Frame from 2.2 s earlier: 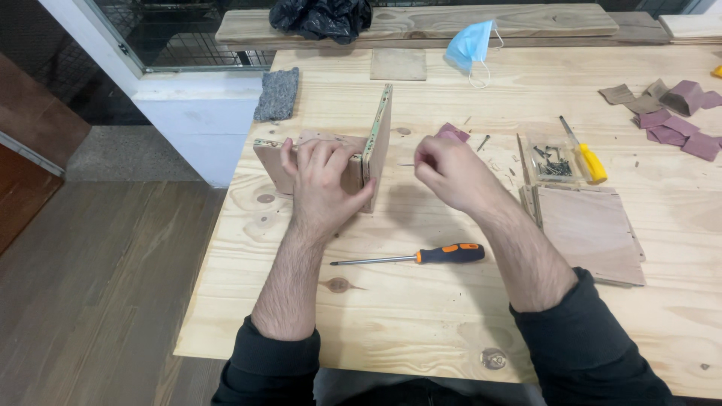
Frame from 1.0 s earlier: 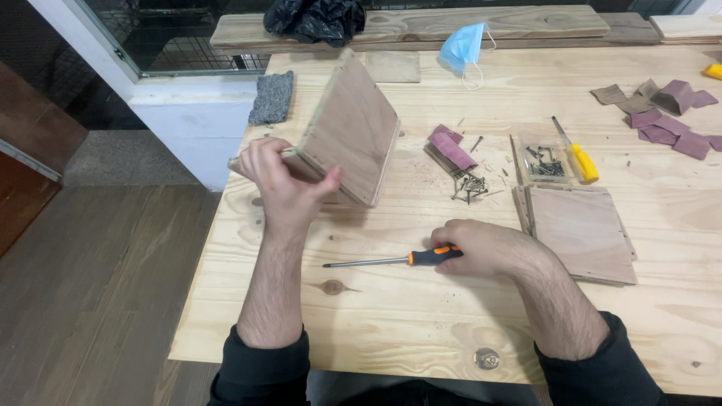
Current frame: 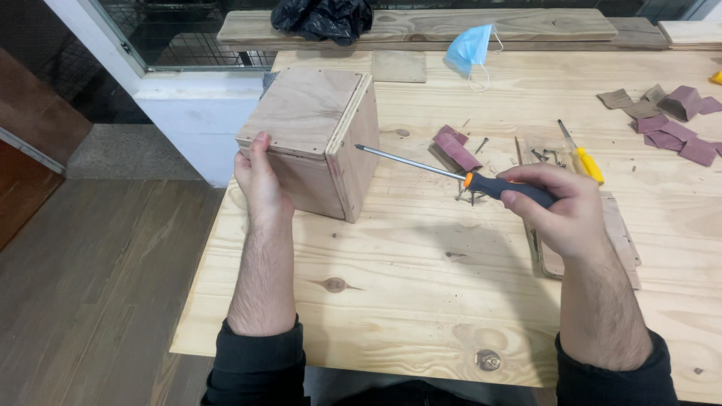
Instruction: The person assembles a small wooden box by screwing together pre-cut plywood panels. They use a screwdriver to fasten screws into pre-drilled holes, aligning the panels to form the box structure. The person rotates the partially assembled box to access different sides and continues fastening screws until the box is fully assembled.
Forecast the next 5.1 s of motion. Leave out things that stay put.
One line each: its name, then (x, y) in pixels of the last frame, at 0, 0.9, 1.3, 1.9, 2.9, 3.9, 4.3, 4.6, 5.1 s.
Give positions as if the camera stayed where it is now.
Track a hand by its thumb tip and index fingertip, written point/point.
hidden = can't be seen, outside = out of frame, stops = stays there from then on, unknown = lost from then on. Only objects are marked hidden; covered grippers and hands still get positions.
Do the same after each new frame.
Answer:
orange and black screwdriver: (468, 180) (459, 180) (458, 179) (458, 132) (454, 143) (457, 143) (455, 150) stops
plywood panel with corner holes: (302, 109) (302, 111) (302, 111) (293, 106) stops
right hand: (505, 196)/(505, 180) (495, 196)/(495, 178) (493, 192)/(494, 178) (499, 143)/(517, 100) (516, 111)/(526, 163) (498, 165)/(522, 136) (493, 142)/(494, 161) (491, 148)/(488, 158) (489, 165)/(489, 146)

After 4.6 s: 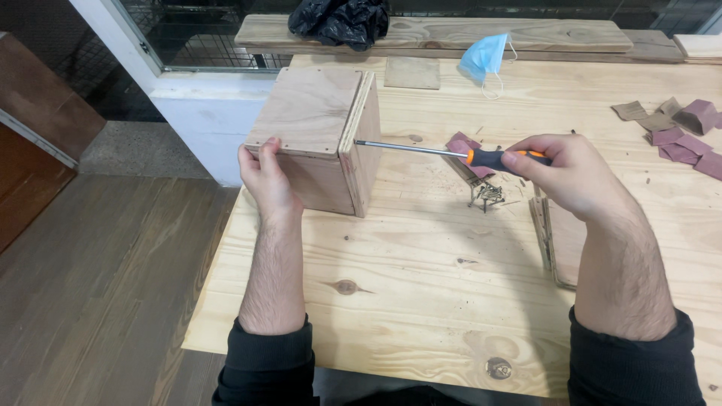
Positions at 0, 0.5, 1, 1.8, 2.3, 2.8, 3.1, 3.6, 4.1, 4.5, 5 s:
orange and black screwdriver: (470, 157) (470, 157) (469, 157) (468, 155) (465, 182) (391, 247) stops
plywood panel with corner holes: (307, 111) (304, 110) (303, 111) (295, 114) (291, 114) (292, 114) (292, 113) (292, 114) (265, 115) (243, 118) (339, 154)
small metal screw: (355, 142) (355, 142) (355, 141) (358, 138) (360, 140) (360, 140) (360, 140) (386, 147) (441, 213) stops
left hand: (273, 142)/(266, 153) (271, 142)/(266, 151) (270, 143)/(264, 143) (263, 145)/(263, 142) (260, 147)/(260, 140) (260, 139)/(254, 133) (259, 141)/(251, 130) (261, 141)/(250, 128) (234, 140)/(225, 143) (206, 154)/(208, 146) (266, 153)/(275, 117)
right hand: (506, 157)/(502, 166) (504, 173)/(504, 154) (491, 176)/(498, 154) (486, 166)/(493, 148) (486, 194)/(483, 178) (409, 258)/(402, 244) (370, 164)/(372, 156) (398, 140)/(399, 150) (439, 200)/(445, 193) (422, 186)/(426, 181) (418, 185)/(407, 178)

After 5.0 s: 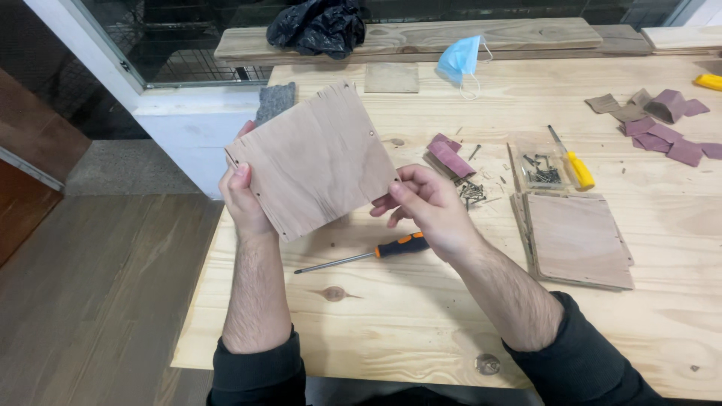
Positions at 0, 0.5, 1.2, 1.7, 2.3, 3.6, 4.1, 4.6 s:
orange and black screwdriver: (377, 253) (377, 253) (377, 253) (377, 253) (377, 253) (373, 259) (402, 258) (445, 191)
partly assembled plywood box: (325, 180) (325, 180) (322, 177) (336, 178) (351, 135) (339, 152) (329, 154) (322, 147)
plywood panel with corner holes: (315, 161) (438, 223) (578, 237) stops
left hand: (243, 164)/(251, 128) (268, 152)/(255, 137) (270, 157)/(254, 152) (257, 143)/(268, 157) (240, 168)/(272, 117) (320, 161)/(307, 141) (307, 160)/(289, 137) (305, 161)/(284, 137)
right hand: (395, 187)/(384, 181) (513, 239)/(503, 233) (623, 263)/(635, 269) (395, 240)/(402, 210) (384, 186)/(407, 202) (414, 257)/(411, 245) (433, 259)/(425, 244) (478, 206)/(483, 186)

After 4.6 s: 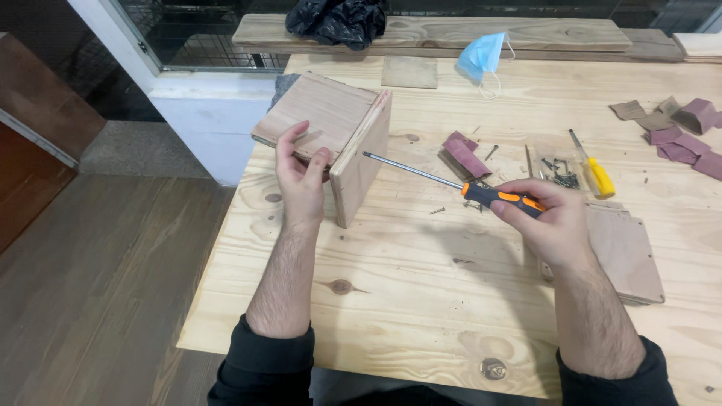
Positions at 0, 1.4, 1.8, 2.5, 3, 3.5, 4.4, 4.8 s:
right hand: (496, 207)/(503, 188) (498, 199)/(488, 213) (487, 209)/(489, 189) (492, 204)/(484, 199) (479, 211)/(480, 192) (526, 192)/(503, 187) (507, 201)/(529, 173) (530, 172)/(512, 219)

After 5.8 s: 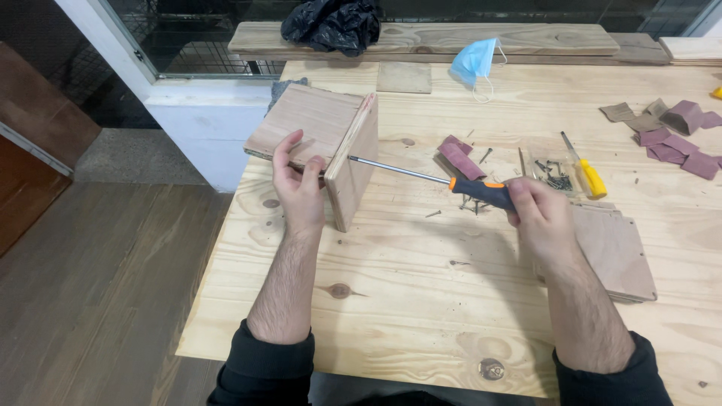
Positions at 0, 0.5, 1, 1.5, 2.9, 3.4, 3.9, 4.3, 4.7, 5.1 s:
orange and black screwdriver: (452, 184) (451, 176) (455, 176) (457, 175) (452, 186) (450, 184) (455, 189) (485, 163) stops
partly assembled plywood box: (331, 142) (327, 142) (329, 142) (331, 141) (328, 141) (327, 142) (329, 141) (335, 147) (344, 145) (345, 145)
left hand: (313, 160)/(295, 134) (310, 158)/(292, 134) (314, 158)/(294, 134) (314, 159)/(296, 134) (312, 159)/(294, 135) (310, 160)/(293, 137) (311, 158)/(293, 134) (316, 163)/(299, 135) (324, 166)/(309, 135) (325, 167)/(312, 136)
right hand: (516, 180)/(500, 196) (527, 182)/(510, 159) (498, 197)/(516, 162) (506, 197)/(533, 164) (513, 179)/(496, 185) (523, 176)/(498, 175) (495, 191)/(495, 189) (528, 171)/(526, 177) stops

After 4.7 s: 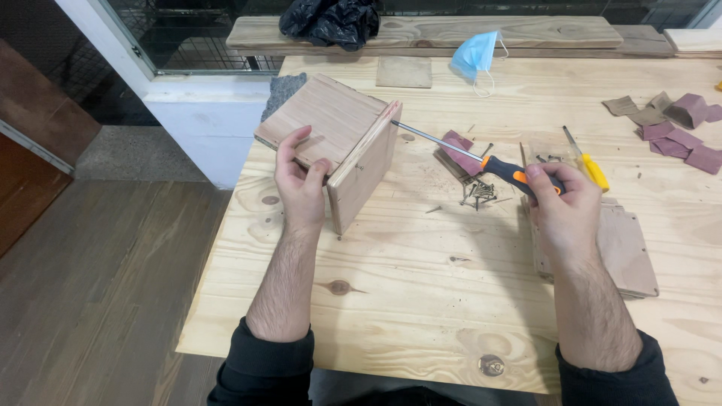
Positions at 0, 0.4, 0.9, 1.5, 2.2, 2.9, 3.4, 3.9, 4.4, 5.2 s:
orange and black screwdriver: (485, 162) (484, 162) (483, 159) (467, 161) (479, 151) (473, 149) (482, 156) (478, 147) (474, 155) (474, 154)
left hand: (323, 163)/(308, 131) (323, 163)/(310, 132) (323, 164)/(310, 134) (318, 161)/(301, 133) (322, 160)/(306, 131) (320, 161)/(305, 134) (332, 155)/(319, 147) (328, 151)/(310, 151) stops
right hand: (531, 166)/(528, 175) (531, 168)/(527, 175) (520, 178)/(527, 164) (527, 170)/(513, 192) (559, 165)/(544, 145) (522, 176)/(531, 153) (561, 157)/(527, 166) (514, 179)/(536, 148) (525, 170)/(519, 163) (519, 178)/(523, 155)

